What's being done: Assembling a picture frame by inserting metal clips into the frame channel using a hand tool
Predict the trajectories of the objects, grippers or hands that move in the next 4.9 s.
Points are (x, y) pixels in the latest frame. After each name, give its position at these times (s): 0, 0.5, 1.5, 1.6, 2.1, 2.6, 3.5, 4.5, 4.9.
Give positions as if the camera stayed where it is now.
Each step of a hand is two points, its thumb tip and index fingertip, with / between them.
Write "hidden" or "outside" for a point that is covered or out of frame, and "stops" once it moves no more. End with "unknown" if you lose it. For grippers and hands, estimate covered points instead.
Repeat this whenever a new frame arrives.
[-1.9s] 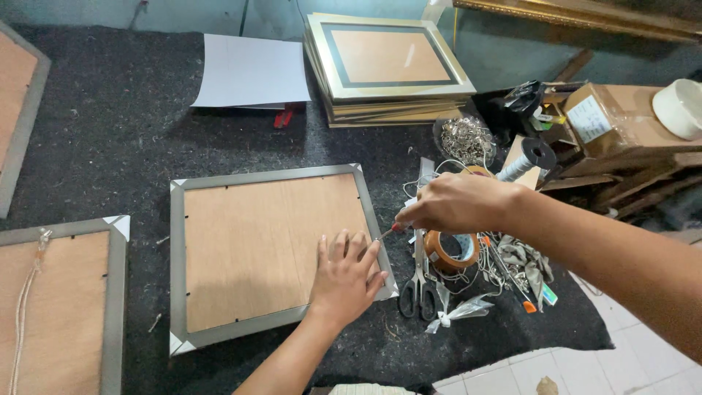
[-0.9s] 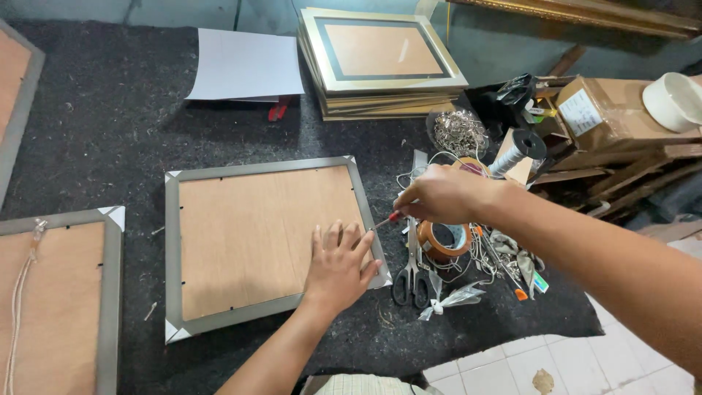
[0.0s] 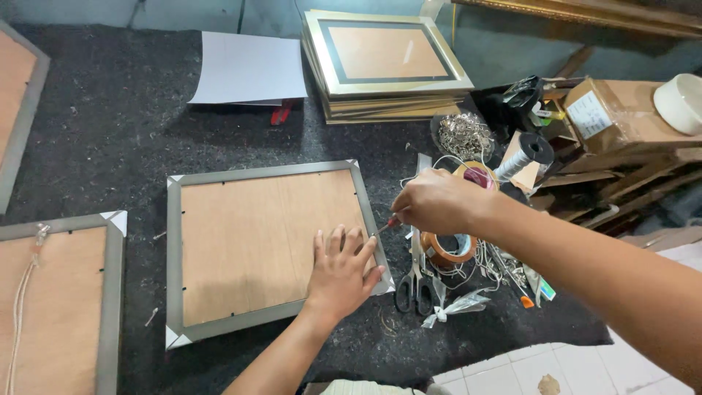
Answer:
right hand: (399, 214)/(401, 222) (423, 215)/(405, 220) (406, 218)/(397, 226) (405, 220)/(400, 219) (427, 213)/(403, 222) (413, 207)/(416, 210) (413, 215)/(433, 205) (429, 213)/(403, 222) (403, 198)/(429, 227)

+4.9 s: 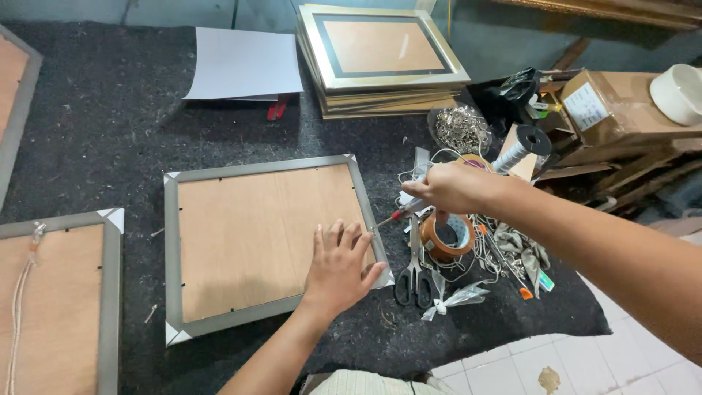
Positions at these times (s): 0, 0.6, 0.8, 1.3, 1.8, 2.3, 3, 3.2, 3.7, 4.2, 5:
left hand: (383, 267)/(369, 238) (284, 322)/(252, 275) (299, 312)/(261, 264) (377, 262)/(368, 225) (373, 263)/(372, 237) stops
right hand: (401, 192)/(427, 220) (408, 197)/(433, 211) (435, 218)/(406, 213) (401, 201)/(422, 208) (412, 207)/(443, 219) (413, 208)/(415, 208) (407, 203)/(421, 212) (422, 214)/(417, 200) (408, 194)/(423, 206) (411, 197)/(416, 204) (404, 213)/(417, 198)

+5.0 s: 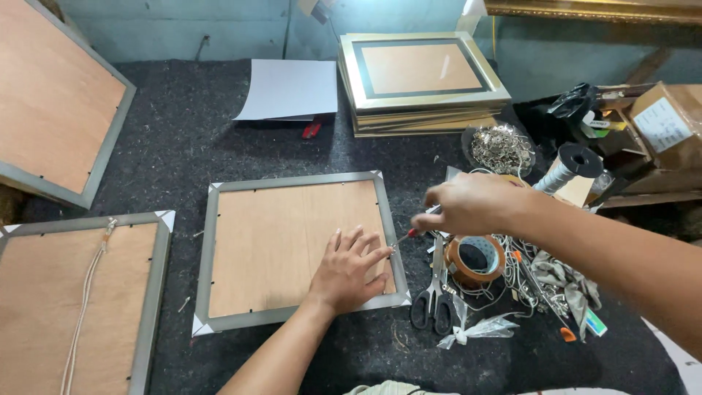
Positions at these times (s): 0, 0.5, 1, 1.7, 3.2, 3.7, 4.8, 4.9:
right hand: (410, 227)/(430, 214) (422, 215)/(437, 221) (413, 230)/(416, 226) (423, 199)/(449, 218) (427, 222)/(411, 218) (417, 219)/(449, 213) (426, 201)/(447, 213) (424, 198)/(454, 215)

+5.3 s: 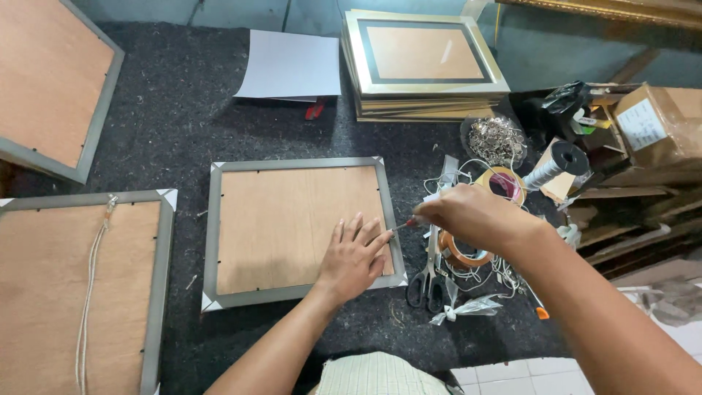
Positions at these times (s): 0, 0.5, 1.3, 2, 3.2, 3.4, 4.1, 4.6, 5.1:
right hand: (427, 217)/(418, 218) (443, 217)/(426, 208) (428, 215)/(420, 213) (421, 204)/(426, 216) (438, 217)/(423, 211) (420, 199)/(453, 212) (420, 202)/(451, 221) (421, 204)/(438, 212) (445, 216)/(426, 209)

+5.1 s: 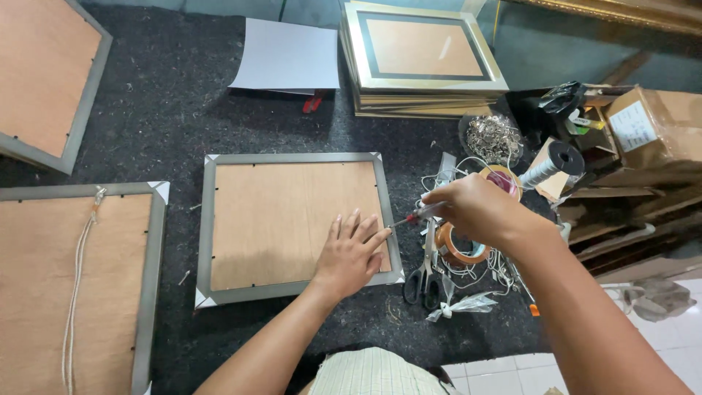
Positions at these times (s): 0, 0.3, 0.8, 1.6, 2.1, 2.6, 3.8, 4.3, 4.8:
right hand: (447, 214)/(428, 206) (418, 197)/(441, 212) (422, 199)/(454, 218) (418, 205)/(450, 206) (434, 201)/(449, 213) (426, 202)/(433, 214) (431, 204)/(432, 220) (441, 217)/(425, 208) (447, 233)/(427, 206)

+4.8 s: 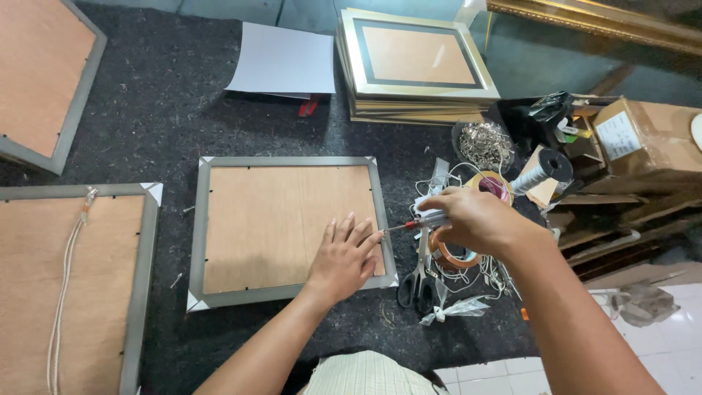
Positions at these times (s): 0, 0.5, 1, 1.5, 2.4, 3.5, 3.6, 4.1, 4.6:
right hand: (440, 237)/(421, 210) (419, 210)/(446, 227) (436, 201)/(443, 212) (424, 215)/(423, 217) (421, 202)/(446, 216) (414, 207)/(430, 225) (415, 208)/(441, 224) (422, 202)/(430, 206) (431, 222)/(424, 216)

